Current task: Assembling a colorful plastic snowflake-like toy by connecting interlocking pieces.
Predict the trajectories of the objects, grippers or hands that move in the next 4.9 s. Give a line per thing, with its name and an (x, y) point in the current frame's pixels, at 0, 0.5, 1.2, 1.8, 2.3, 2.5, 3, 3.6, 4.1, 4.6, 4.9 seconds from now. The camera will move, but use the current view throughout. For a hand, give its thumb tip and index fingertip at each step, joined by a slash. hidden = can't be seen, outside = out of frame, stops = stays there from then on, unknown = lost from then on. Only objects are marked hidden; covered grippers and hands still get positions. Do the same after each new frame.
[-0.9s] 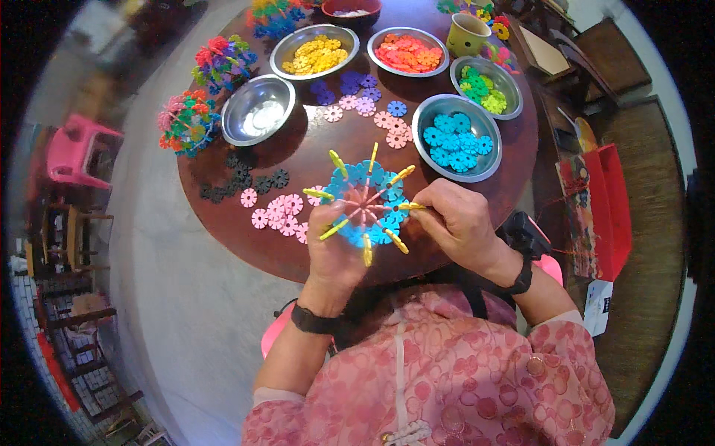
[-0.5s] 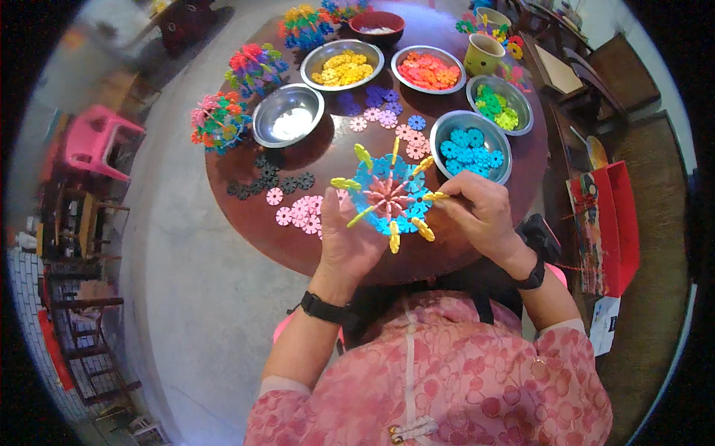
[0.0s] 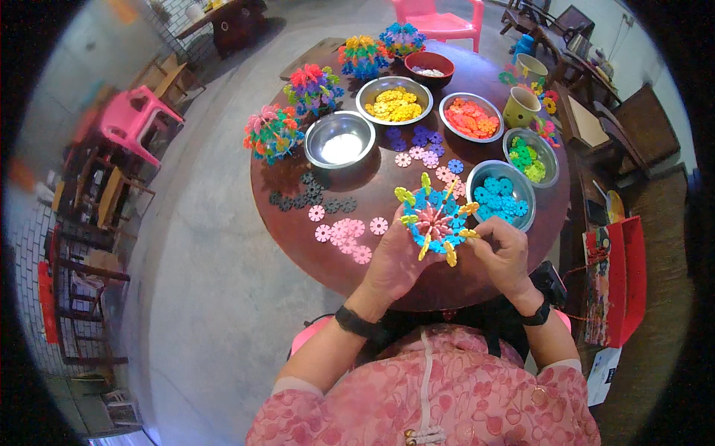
blue, pink and yellow snowflake toy assembly: (433, 220) (428, 229) (434, 229) (430, 225) (442, 224) (447, 226) (436, 223) (433, 223) (430, 224) (398, 215) (393, 218)
left hand: (398, 212)/(422, 195) (411, 219)/(428, 212) (425, 229)/(428, 211) (422, 228)/(420, 209) (430, 228)/(438, 216) (435, 228)/(434, 207) (427, 231)/(428, 210) (427, 243)/(426, 200) (413, 213)/(428, 208) (368, 206)/(399, 196) (361, 209)/(394, 198)
right hand: (472, 237)/(477, 233) (455, 260)/(461, 251) (464, 255)/(467, 250) (466, 254)/(468, 250) (484, 237)/(482, 238) (490, 235)/(487, 238) (479, 239)/(478, 241) (477, 240)/(476, 239) (465, 262)/(470, 258) (455, 270)/(457, 265) (453, 273)/(454, 267)

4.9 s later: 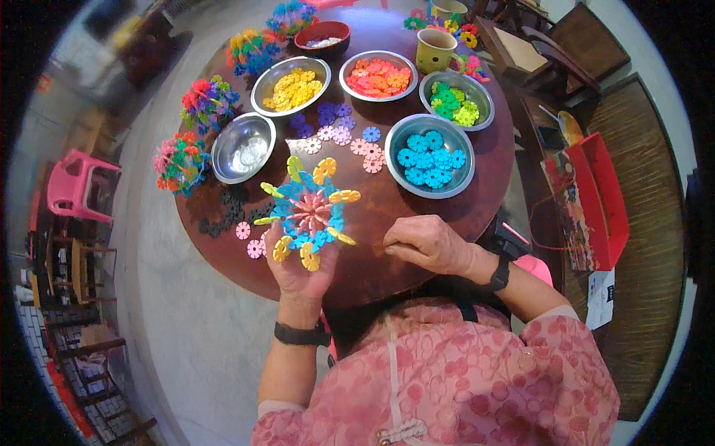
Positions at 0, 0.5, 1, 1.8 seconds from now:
blue, pink and yellow snowflake toy assembly: (308, 212) (313, 211) (327, 214) (301, 214)
right hand: (391, 250)/(391, 242) (384, 270)/(385, 261) (392, 255)/(391, 246) (450, 100)/(444, 92)

